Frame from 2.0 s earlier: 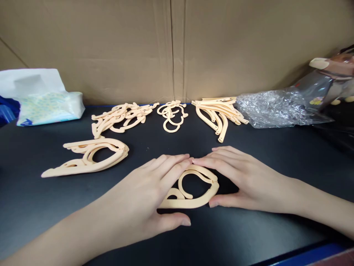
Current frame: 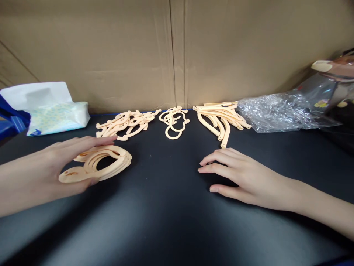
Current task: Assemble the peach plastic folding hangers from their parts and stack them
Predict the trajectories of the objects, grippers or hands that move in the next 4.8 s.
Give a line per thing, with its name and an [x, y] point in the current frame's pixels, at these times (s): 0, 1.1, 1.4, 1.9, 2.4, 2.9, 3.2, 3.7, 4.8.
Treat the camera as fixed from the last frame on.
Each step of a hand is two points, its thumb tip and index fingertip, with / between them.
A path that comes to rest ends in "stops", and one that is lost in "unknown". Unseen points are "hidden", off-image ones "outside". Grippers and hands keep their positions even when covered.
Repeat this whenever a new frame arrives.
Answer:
peach folding hanger: [98, 162] [100, 163] [100, 162] [91, 164] stops
left hand: [97, 170]/[110, 141] [97, 171]/[113, 141] [98, 174]/[111, 142] [104, 153]/[110, 129] [121, 119]/[114, 115] [125, 120]/[120, 120] [122, 112]/[118, 113] [116, 128]/[113, 127] [170, 195]/[176, 192]
right hand: [213, 188]/[201, 175] [214, 188]/[202, 177] [213, 188]/[202, 177] [213, 189]/[202, 178] [214, 188]/[203, 178] [215, 190]/[203, 179] [214, 189]/[203, 179] [215, 190]/[204, 179] [214, 175]/[208, 167]

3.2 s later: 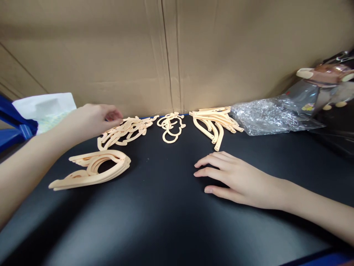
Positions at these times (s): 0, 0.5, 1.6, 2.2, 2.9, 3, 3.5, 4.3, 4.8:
peach notched hanger end piece: hidden hidden [175, 182] [180, 175] stops
peach notched hanger end piece: hidden hidden [170, 191] [177, 188] stops
peach hanger hook: [169, 140] [169, 140] [169, 140] [169, 140] [169, 142] [169, 142] [163, 151] stops
peach hanger hook: hidden hidden hidden [172, 133] [161, 138] [162, 137] [165, 129] [175, 129] [176, 130]
left hand: [123, 119]/[119, 120] [117, 134]/[115, 133] [165, 194]/[171, 193] [172, 174]/[175, 151] [175, 162]/[173, 147] [173, 160]/[173, 146] [162, 139]/[162, 145] [163, 114]/[170, 111] [163, 124]/[175, 117]
right hand: [206, 189]/[197, 180] [207, 189]/[197, 179] [206, 176]/[201, 169] [207, 179]/[199, 171] [207, 180]/[198, 172] stops

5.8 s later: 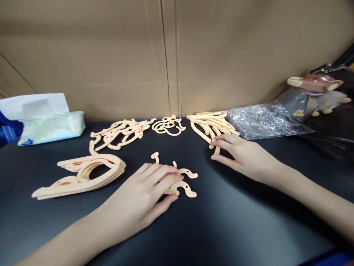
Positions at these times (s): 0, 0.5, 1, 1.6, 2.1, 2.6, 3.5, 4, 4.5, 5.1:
peach notched hanger end piece: [183, 171] [183, 171] [183, 171] [183, 171] [187, 178] [188, 181] [191, 192] [193, 212] stops
peach notched hanger end piece: [174, 191] [174, 191] [174, 191] [174, 191] [176, 198] [178, 203] [182, 209] [180, 241] stops
peach hanger hook: [158, 162] [159, 161] [159, 161] [159, 161] [161, 166] [160, 166] [156, 177] [165, 207] stops
peach curved hanger arm: hidden hidden [213, 127] [212, 126] [203, 133] [190, 190] [185, 218] [177, 222] [177, 222] [177, 229]
peach curved hanger arm: hidden hidden hidden hidden hidden [198, 133] [187, 163] [188, 164] [186, 167] [188, 168]
left hand: [174, 192]/[185, 180] [171, 192]/[184, 184] [171, 192]/[185, 182] [171, 193]/[185, 183] [174, 201]/[188, 191] [176, 207]/[191, 183] [181, 222]/[191, 198] [166, 174]/[169, 170] [162, 172]/[168, 168] [162, 175]/[167, 178]
right hand: [214, 155]/[212, 150] [216, 144]/[219, 145] [218, 137]/[214, 132] [223, 132]/[223, 132] [222, 137]/[218, 140] [205, 181]/[195, 166] [205, 171]/[199, 171] [208, 176]/[199, 175] [206, 171]/[198, 168] [205, 228]/[211, 218]

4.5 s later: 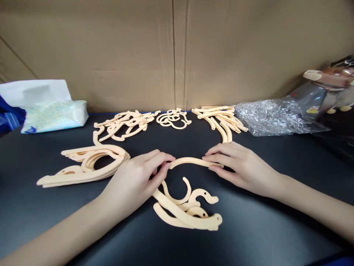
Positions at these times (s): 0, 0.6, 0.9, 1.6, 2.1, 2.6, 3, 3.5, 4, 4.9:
peach hanger hook: [175, 200] [175, 200] [175, 200] [175, 200] [175, 200] [175, 200] [175, 200] [178, 191] [188, 168] [205, 161]
peach curved hanger arm: [185, 218] [184, 222] [181, 218] [185, 185] [190, 188] [163, 177] [165, 183] [167, 181] [181, 189] [171, 184]
left hand: [169, 164]/[174, 161] [169, 168]/[172, 171] [169, 169]/[172, 172] [155, 148]/[161, 171] [185, 194]/[178, 186] [162, 183]/[155, 193] [154, 198]/[151, 199] [163, 189]/[161, 195] [171, 191]/[177, 199] [179, 185]/[168, 197]
right hand: [213, 166]/[205, 162] [213, 223]/[218, 213] [211, 215]/[214, 210] [214, 193]/[214, 196] [213, 188]/[211, 183] [204, 198]/[192, 177] [207, 205]/[194, 186] [202, 195]/[199, 189] [192, 179]/[193, 191] [200, 147]/[205, 159]

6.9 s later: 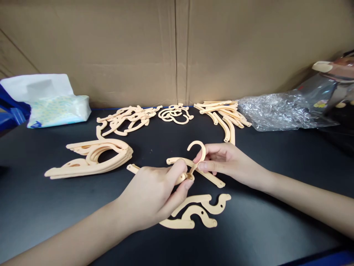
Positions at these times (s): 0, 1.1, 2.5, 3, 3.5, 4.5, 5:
peach hanger hook: [201, 157] [196, 159] [197, 156] [203, 154] [209, 137] [170, 108] [172, 126]
peach curved hanger arm: [174, 181] [175, 186] [142, 171] [137, 168] [178, 165] [160, 151] [161, 150]
peach curved hanger arm: [196, 167] [196, 167] [196, 167] [196, 167] [196, 167] [200, 152] [200, 154]
left hand: [186, 180]/[182, 184] [192, 182]/[186, 182] [197, 178]/[181, 172] [182, 168]/[177, 169] [179, 168]/[181, 165] [165, 154]/[167, 137] [168, 141]/[170, 142]
right hand: [195, 167]/[195, 167] [192, 167]/[194, 162] [191, 167]/[199, 159] [189, 167]/[204, 163] [203, 143]/[207, 135] [203, 153]/[203, 159] [201, 154]/[206, 159]

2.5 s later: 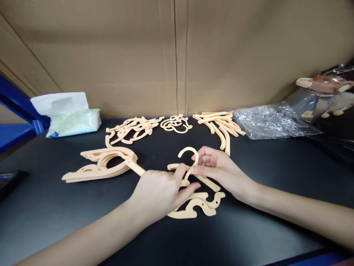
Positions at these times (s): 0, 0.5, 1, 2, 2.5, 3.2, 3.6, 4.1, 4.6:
peach hanger hook: [195, 162] [200, 160] [205, 145] [172, 120] [173, 136] [177, 141] [167, 135] [177, 149] [181, 152]
peach curved hanger arm: [147, 175] [143, 172] [178, 170] [163, 158] [164, 157] [156, 180] [152, 180] [154, 188] [153, 192]
peach curved hanger arm: [200, 177] [200, 177] [200, 177] [197, 158] [197, 160] [200, 161] [199, 168] [197, 171] [198, 176]
left hand: [195, 182]/[181, 177] [182, 173]/[177, 174] [179, 172]/[181, 170] [167, 160]/[169, 145] [170, 149]/[171, 150] [176, 162]/[176, 152] [174, 152]/[181, 157] [179, 164]/[183, 162] [181, 169]/[186, 169]
right hand: [189, 171]/[196, 164] [187, 171]/[201, 168] [200, 151]/[204, 144] [200, 159]/[201, 165] [198, 160]/[203, 165] [196, 160]/[210, 170] [196, 166]/[208, 173] [194, 172]/[206, 175] [194, 177]/[207, 178]

